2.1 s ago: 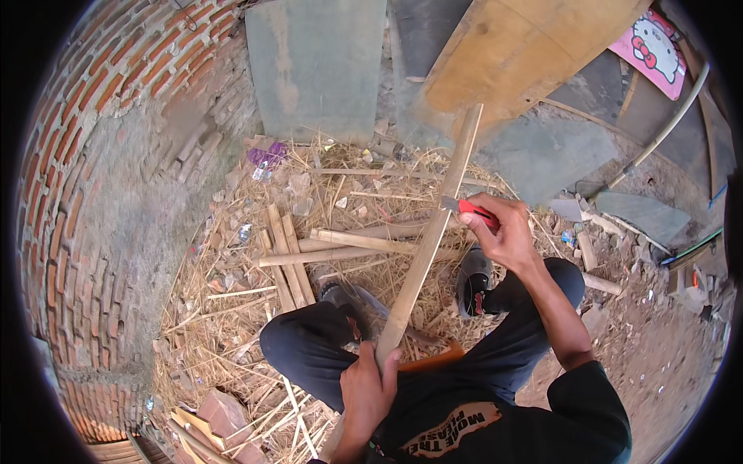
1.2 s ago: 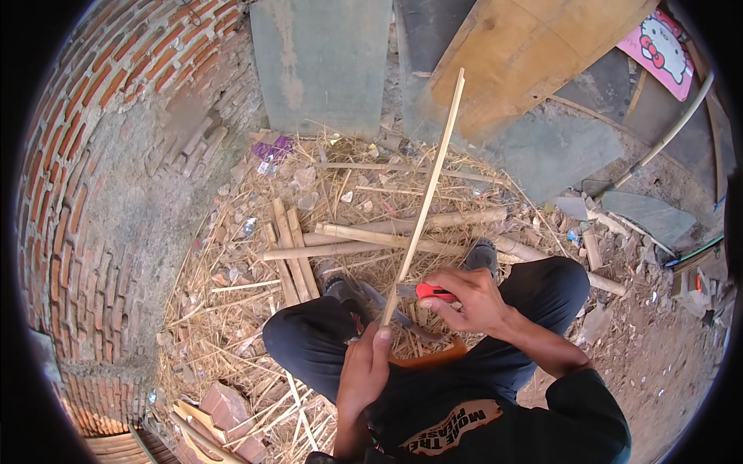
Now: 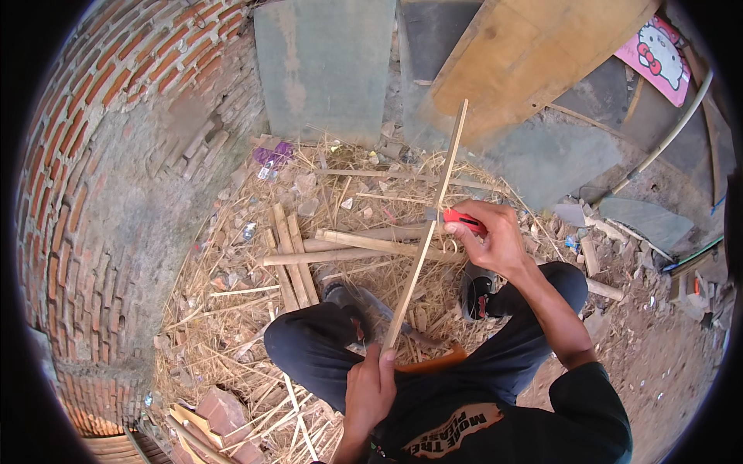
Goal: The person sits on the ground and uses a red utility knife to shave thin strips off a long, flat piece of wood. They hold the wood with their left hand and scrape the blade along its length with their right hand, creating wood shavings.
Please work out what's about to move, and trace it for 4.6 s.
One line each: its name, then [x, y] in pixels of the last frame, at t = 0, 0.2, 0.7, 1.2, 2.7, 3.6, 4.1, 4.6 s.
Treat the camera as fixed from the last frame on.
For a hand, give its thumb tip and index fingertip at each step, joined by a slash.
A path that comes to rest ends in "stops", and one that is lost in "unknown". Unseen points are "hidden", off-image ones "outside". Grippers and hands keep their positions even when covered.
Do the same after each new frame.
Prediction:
long flat bamboo slat: [416, 271] [421, 283] [265, 254] [92, 248] [328, 258] [423, 249] [476, 252] [421, 175]
red utility knife: [460, 219] [483, 168] [525, 193] [521, 192] [520, 238] [625, 204] [643, 186] [546, 213]
left hand: [389, 351]/[387, 356] [384, 365]/[385, 374] [248, 342]/[256, 357] [82, 261]/[119, 236] [182, 291]/[192, 270] [292, 394]/[257, 333] [313, 329]/[310, 328] [367, 323]/[353, 324]
right hand: [448, 227]/[452, 213] [471, 171]/[476, 166] [519, 197]/[529, 194] [519, 193]/[521, 193] [529, 209]/[515, 225] [633, 175]/[622, 176] [652, 160]/[637, 155] [546, 216]/[532, 216]

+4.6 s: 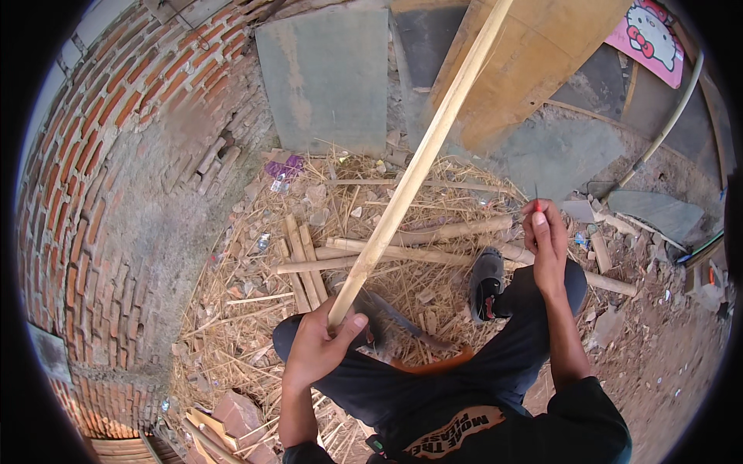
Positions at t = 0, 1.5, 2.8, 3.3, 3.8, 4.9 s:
long flat bamboo slat: [412, 180] [431, 190] [428, 201] [422, 210] [437, 224] [454, 270]
red utility knife: [539, 209] [425, 294] [446, 243] [441, 254] [470, 221] [525, 99]
long thin bamboo shaving: hidden hidden hidden hidden [426, 285] [470, 290]
left hand: [365, 320]/[352, 322] [419, 302]/[400, 303] [392, 318]/[395, 333] [391, 328]/[388, 336] [393, 351]/[391, 356] [396, 388]/[389, 388]
right hand: [538, 212]/[525, 213] [421, 304]/[421, 282] [438, 255]/[441, 231] [434, 262]/[435, 242] [462, 228]/[467, 208] [514, 100]/[522, 95]

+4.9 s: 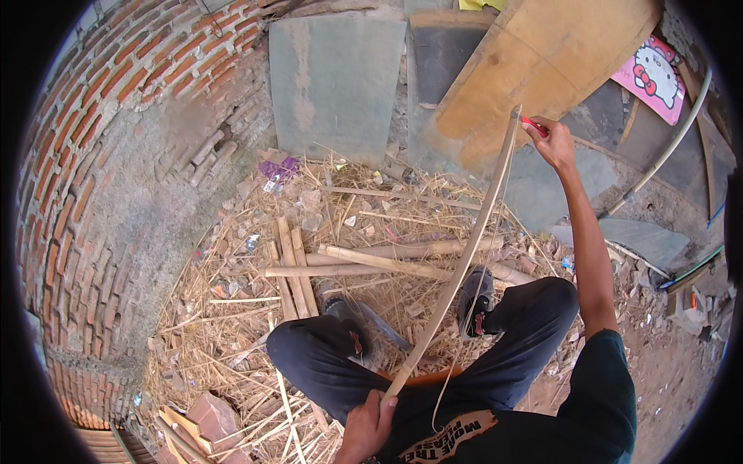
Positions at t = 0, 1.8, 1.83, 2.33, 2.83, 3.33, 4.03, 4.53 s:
long flat bamboo slat: [455, 284] [342, 261] [339, 263] [324, 261] [286, 251] [310, 246] [304, 241] [247, 260]
red utility knife: [533, 125] [489, 152] [487, 153] [481, 157] [493, 140] [471, 118] [465, 95] [514, 79]
long thin bamboo shaving: [474, 304] [529, 299] [519, 299] [505, 299] [406, 244] [425, 242] [527, 216] [513, 122]
left hand: [393, 399]/[384, 398] [271, 356]/[249, 354] [269, 356]/[247, 353] [252, 351]/[233, 347] [234, 350]/[215, 350] [244, 349]/[217, 347] [235, 358]/[214, 356] [219, 363]/[210, 366]
right hand: [524, 125]/[530, 121] [478, 151]/[474, 163] [477, 153]/[475, 164] [468, 167]/[464, 171] [481, 136]/[477, 139] [450, 113]/[451, 123] [461, 101]/[454, 92] [491, 82]/[488, 75]

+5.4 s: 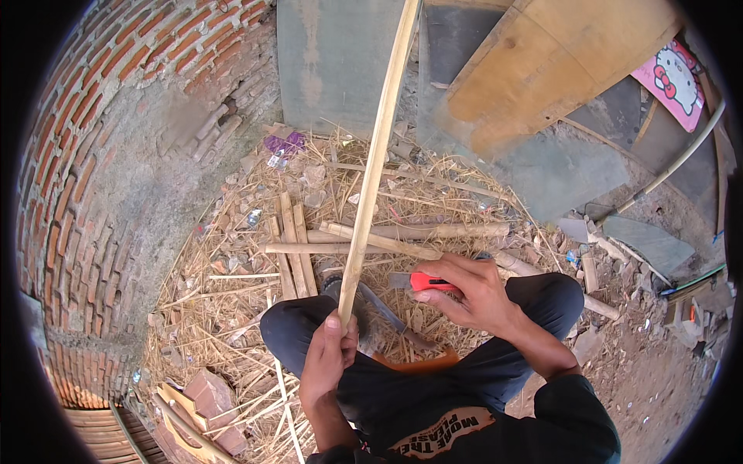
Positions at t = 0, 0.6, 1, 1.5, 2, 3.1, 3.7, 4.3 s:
long flat bamboo slat: [370, 191] [415, 190] [416, 190] [434, 217] [430, 228] [382, 307] [402, 207] [431, 210]
red utility knife: [426, 282] [406, 302] [404, 304] [466, 227] [459, 239] [490, 142] [432, 247] [450, 255]
left hand: [328, 312]/[355, 329] [364, 315]/[382, 325] [378, 316]/[383, 320] [388, 328]/[386, 340] [382, 341]/[377, 346] [329, 413]/[336, 418] [349, 321]/[375, 352] [403, 326]/[386, 321]
right hand: [420, 295]/[421, 269] [404, 314]/[403, 286] [401, 315]/[401, 289] [452, 239]/[458, 218] [448, 247]/[452, 227] [481, 136]/[484, 142] [416, 248]/[400, 250] [424, 254]/[420, 247]

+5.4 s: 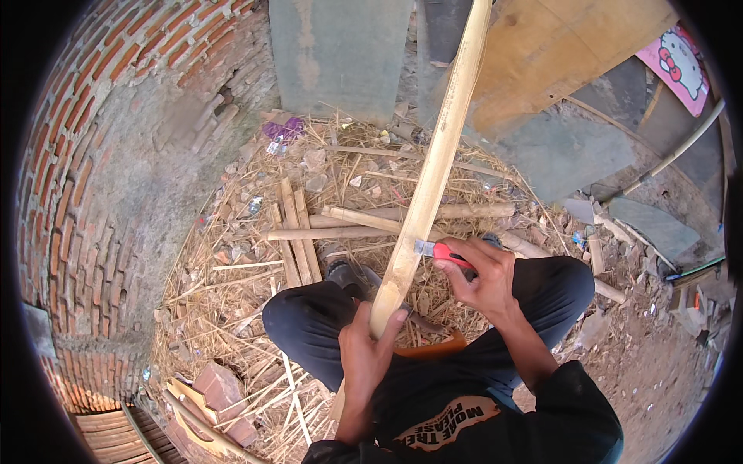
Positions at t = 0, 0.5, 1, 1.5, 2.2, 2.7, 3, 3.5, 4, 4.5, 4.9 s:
long flat bamboo slat: [427, 200] [426, 215] [404, 216] [410, 246] [404, 188] [420, 191] [422, 190] [417, 214] [407, 215] [415, 215] [409, 224]
red utility knife: [448, 254] [458, 237] [440, 232] [516, 115] [414, 304] [409, 305] [412, 301] [463, 223] [451, 225] [444, 224] [457, 190]
left hand: [401, 312]/[384, 316] [392, 330]/[374, 331] [376, 339]/[357, 343] [368, 366]/[354, 374] [378, 321]/[386, 321] [395, 320]/[375, 322] [392, 317]/[376, 322] [388, 337]/[370, 338] [380, 338]/[360, 338] [383, 338]/[363, 339] [377, 345]/[359, 354]
right hand: [438, 264]/[444, 245] [446, 246]/[451, 227] [436, 237]/[439, 218] [506, 114]/[505, 117] [405, 316]/[408, 293] [405, 315]/[409, 295] [408, 312]/[412, 291] [452, 232]/[457, 216] [439, 236]/[441, 217] [435, 232]/[438, 216] [443, 195]/[447, 181]

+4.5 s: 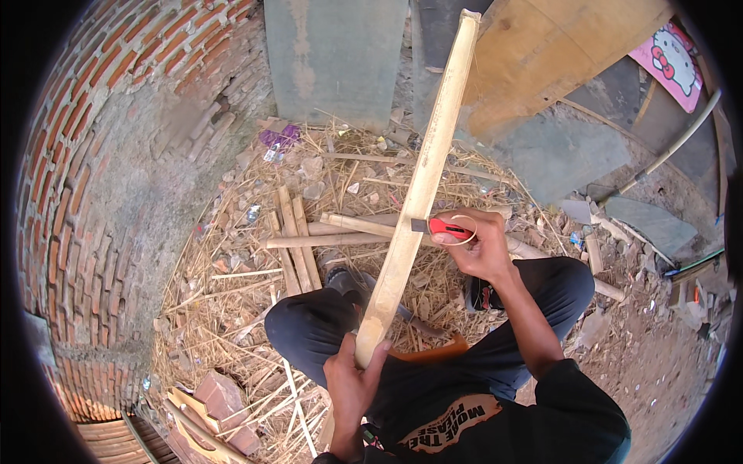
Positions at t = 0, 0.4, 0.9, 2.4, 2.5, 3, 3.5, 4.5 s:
long flat bamboo slat: [414, 220] [409, 229] [413, 272] [399, 276] [389, 276] [341, 259] [387, 196] [402, 195]
red utility knife: [443, 229] [456, 195] [487, 112] [497, 101] [507, 101] [495, 146] [426, 275] [399, 309]
left hand: [386, 343]/[366, 345] [381, 350]/[363, 360] [378, 387]/[362, 393] [352, 389]/[330, 390] [349, 390]/[328, 391] [331, 375]/[329, 385] [369, 325]/[378, 323] [391, 315]/[379, 318]
right hand: [435, 237]/[438, 221] [442, 200]/[446, 186] [477, 111]/[483, 109] [480, 103]/[480, 102] [488, 104]/[487, 104] [489, 151]/[493, 153] [414, 282]/[414, 260] [399, 321]/[398, 296]

